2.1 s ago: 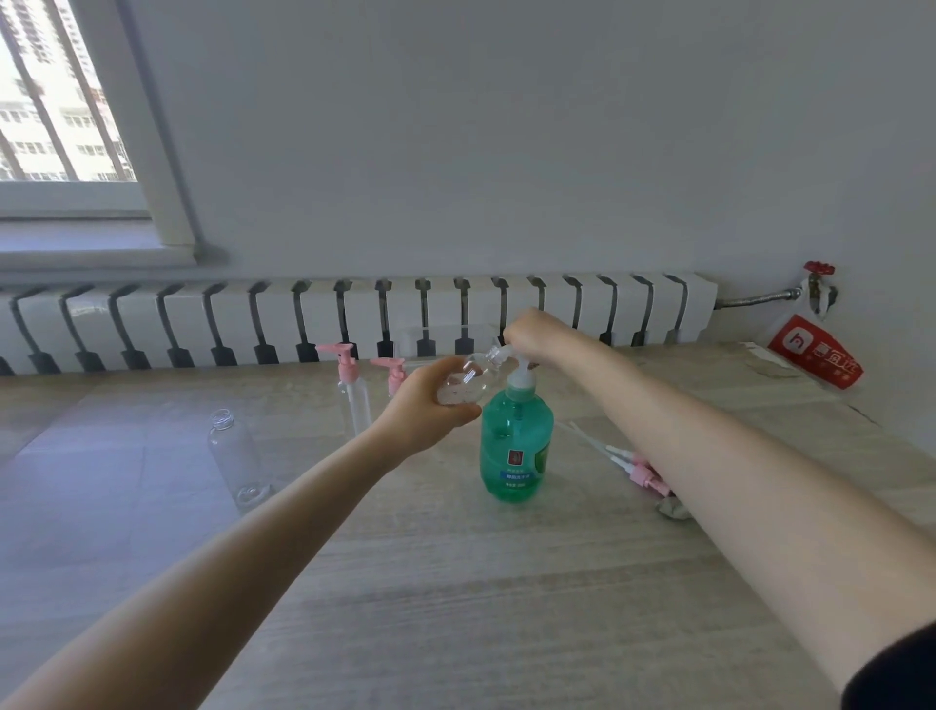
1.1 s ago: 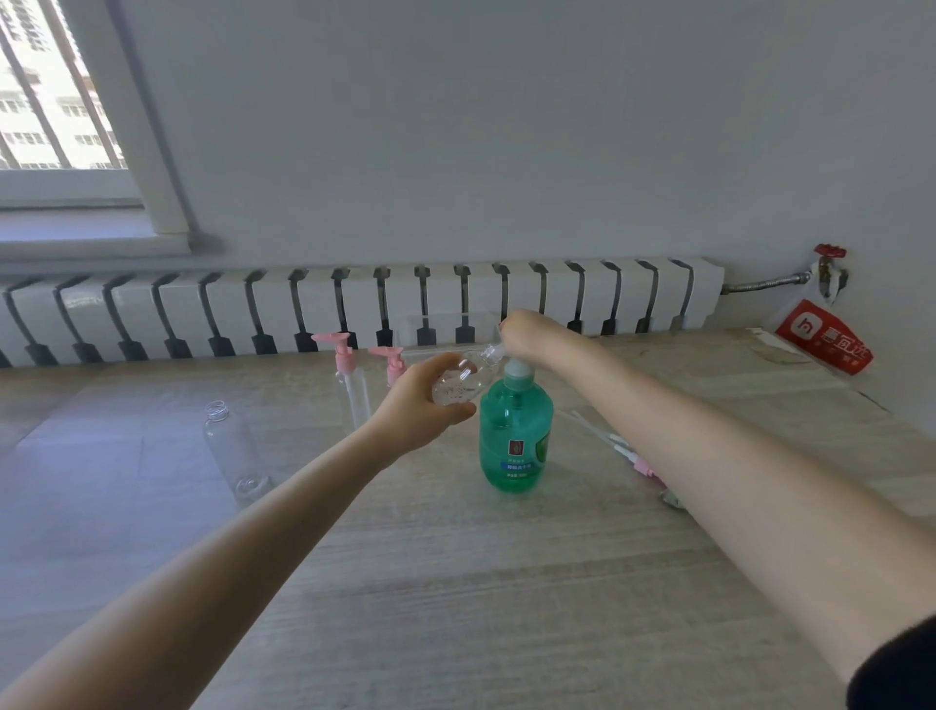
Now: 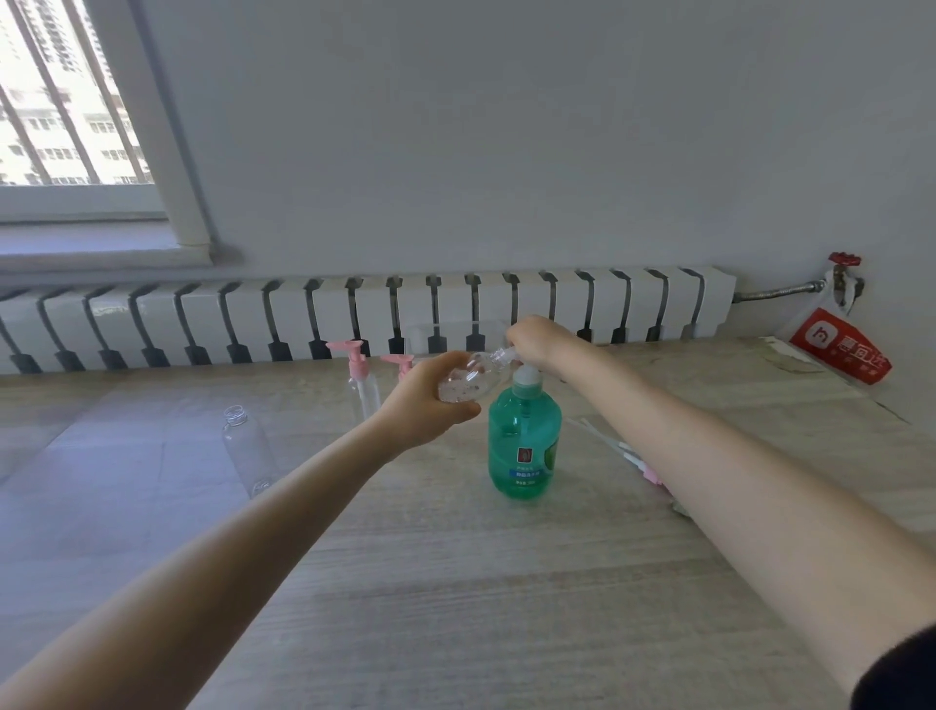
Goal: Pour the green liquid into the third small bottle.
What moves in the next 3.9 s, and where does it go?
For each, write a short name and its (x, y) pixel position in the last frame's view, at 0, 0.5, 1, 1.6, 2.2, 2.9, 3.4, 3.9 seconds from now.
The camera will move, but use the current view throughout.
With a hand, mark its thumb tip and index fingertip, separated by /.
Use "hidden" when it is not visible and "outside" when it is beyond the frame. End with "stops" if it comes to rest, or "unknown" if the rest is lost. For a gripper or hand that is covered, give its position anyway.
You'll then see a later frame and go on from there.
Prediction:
right hand: (517, 347)/(512, 362) (519, 349)/(517, 361) (517, 335)/(520, 342) (523, 342)/(523, 358) (517, 349)/(517, 363) (517, 337)/(518, 333) (520, 345)/(512, 355) (518, 328)/(505, 329)

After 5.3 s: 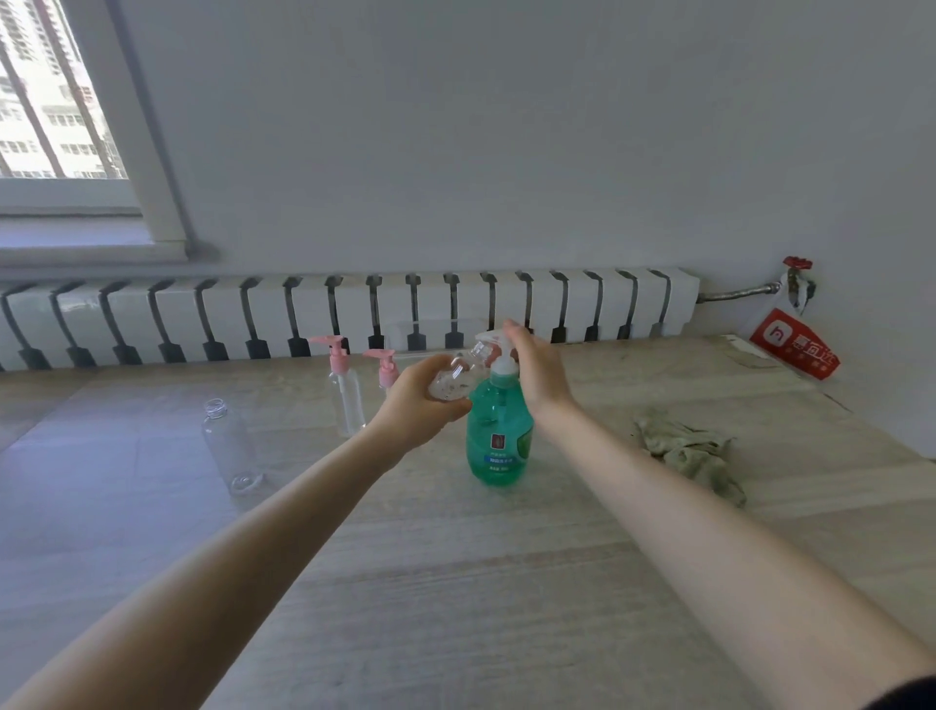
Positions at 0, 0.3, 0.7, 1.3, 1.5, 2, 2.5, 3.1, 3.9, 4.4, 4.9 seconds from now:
small clear plastic bottle: (458, 373) (457, 372) (454, 365) (451, 374) (451, 376) (448, 366) (448, 374) (445, 363) stops
green liquid pump bottle: (499, 423) (499, 422) (494, 423) (490, 424) (491, 425) (484, 424) stops
left hand: (469, 403)/(464, 362) (467, 399)/(459, 359) (462, 395)/(451, 353) (460, 397)/(449, 355) (460, 397)/(449, 355) (457, 390)/(446, 346) (460, 397)/(449, 356) (452, 387)/(438, 343) stops
right hand: (501, 322)/(492, 361) (504, 320)/(478, 361) (502, 322)/(480, 360) (494, 335)/(488, 337) (492, 334)/(487, 341) (499, 323)/(472, 366) (498, 341)/(476, 370) (499, 322)/(472, 369) (498, 338)/(479, 364) (495, 322)/(468, 369) (494, 338)/(476, 361)

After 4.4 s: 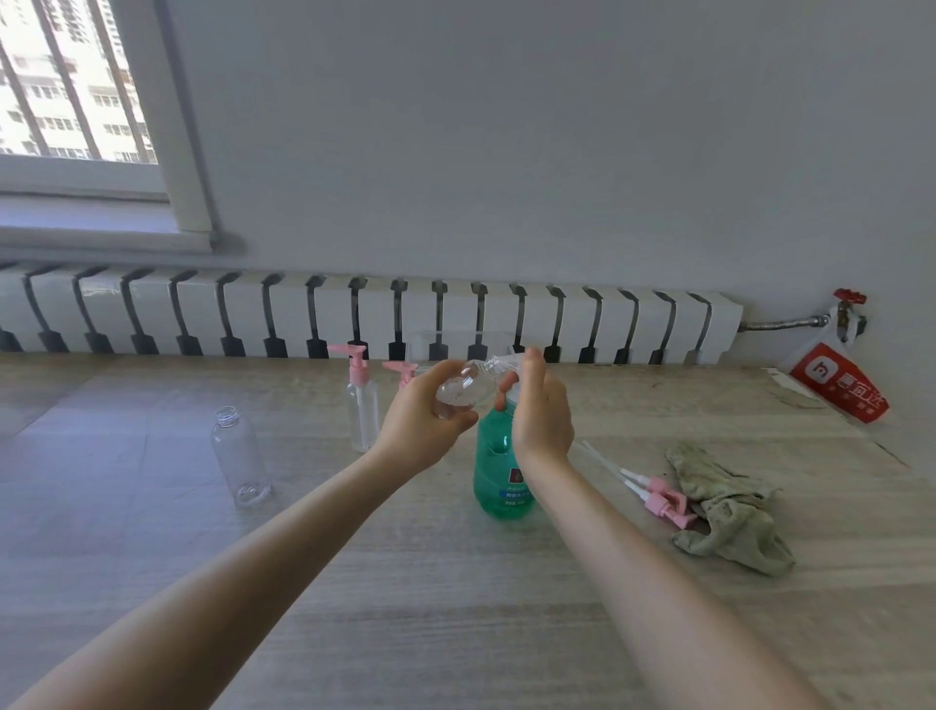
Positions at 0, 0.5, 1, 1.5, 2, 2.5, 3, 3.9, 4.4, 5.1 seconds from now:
left hand: (475, 410)/(472, 362) (471, 411)/(470, 366) (471, 413)/(472, 369) (471, 406)/(470, 361) (470, 412)/(471, 370) (470, 411)/(467, 364) (470, 407)/(467, 363) (471, 406)/(468, 360) (459, 398)/(459, 350) (462, 402)/(462, 353)
right hand: (533, 348)/(497, 394) (529, 364)/(506, 387) (529, 360)/(507, 384) (531, 352)/(498, 396) (528, 366)/(504, 382) (529, 359)/(497, 393) (525, 357)/(494, 395) (528, 350)/(496, 394) (517, 356)/(492, 391) (524, 354)/(500, 372)

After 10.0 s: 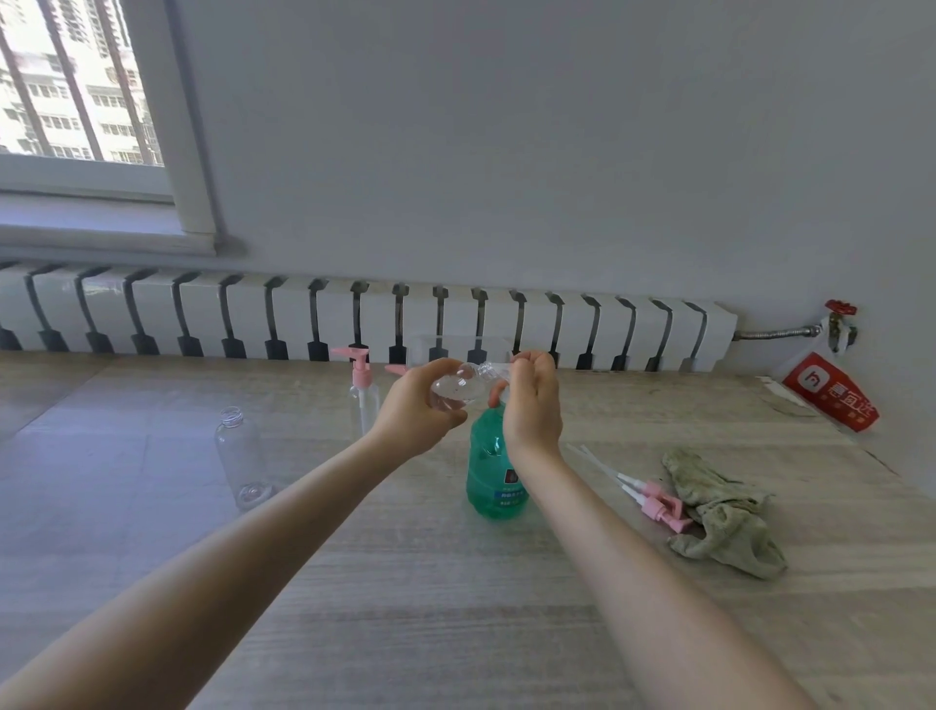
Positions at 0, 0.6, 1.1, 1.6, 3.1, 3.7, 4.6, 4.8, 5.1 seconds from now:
right hand: (520, 361)/(506, 366) (522, 354)/(505, 367) (519, 345)/(490, 395) (516, 359)/(489, 396) (511, 360)/(493, 397) (511, 346)/(486, 391) (505, 359)/(484, 393) (507, 355)/(485, 394) (511, 344)/(487, 395)

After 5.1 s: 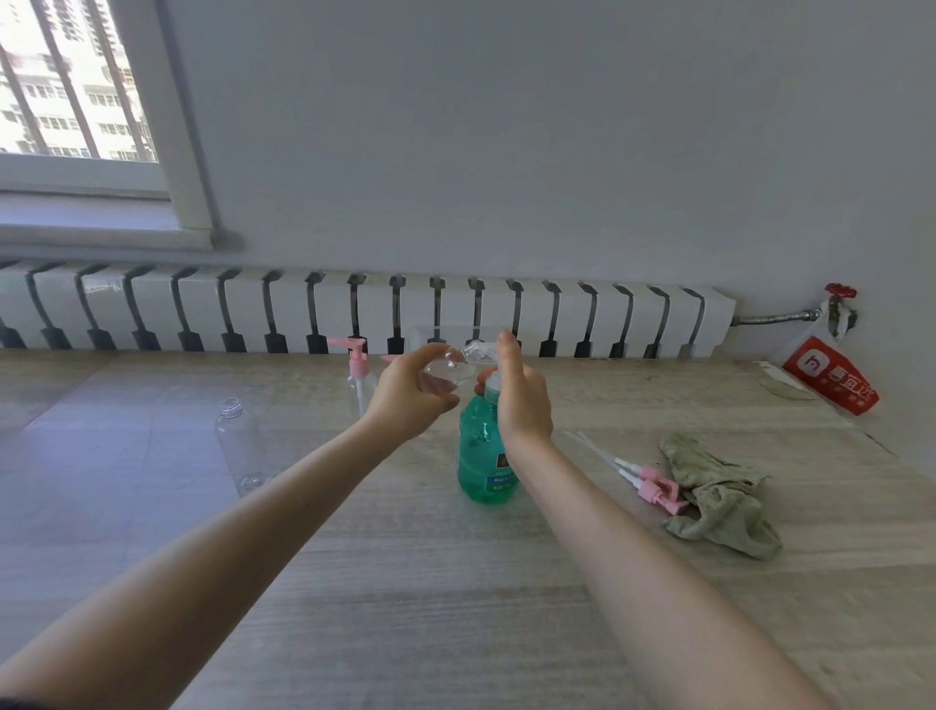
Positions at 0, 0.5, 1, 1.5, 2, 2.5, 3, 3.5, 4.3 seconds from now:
right hand: (504, 331)/(481, 382) (501, 343)/(484, 378) (501, 341)/(481, 381) (496, 331)/(484, 360) (497, 338)/(470, 382) (496, 344)/(475, 385) (501, 332)/(471, 384) (501, 345)/(482, 386) (503, 332)/(471, 395)

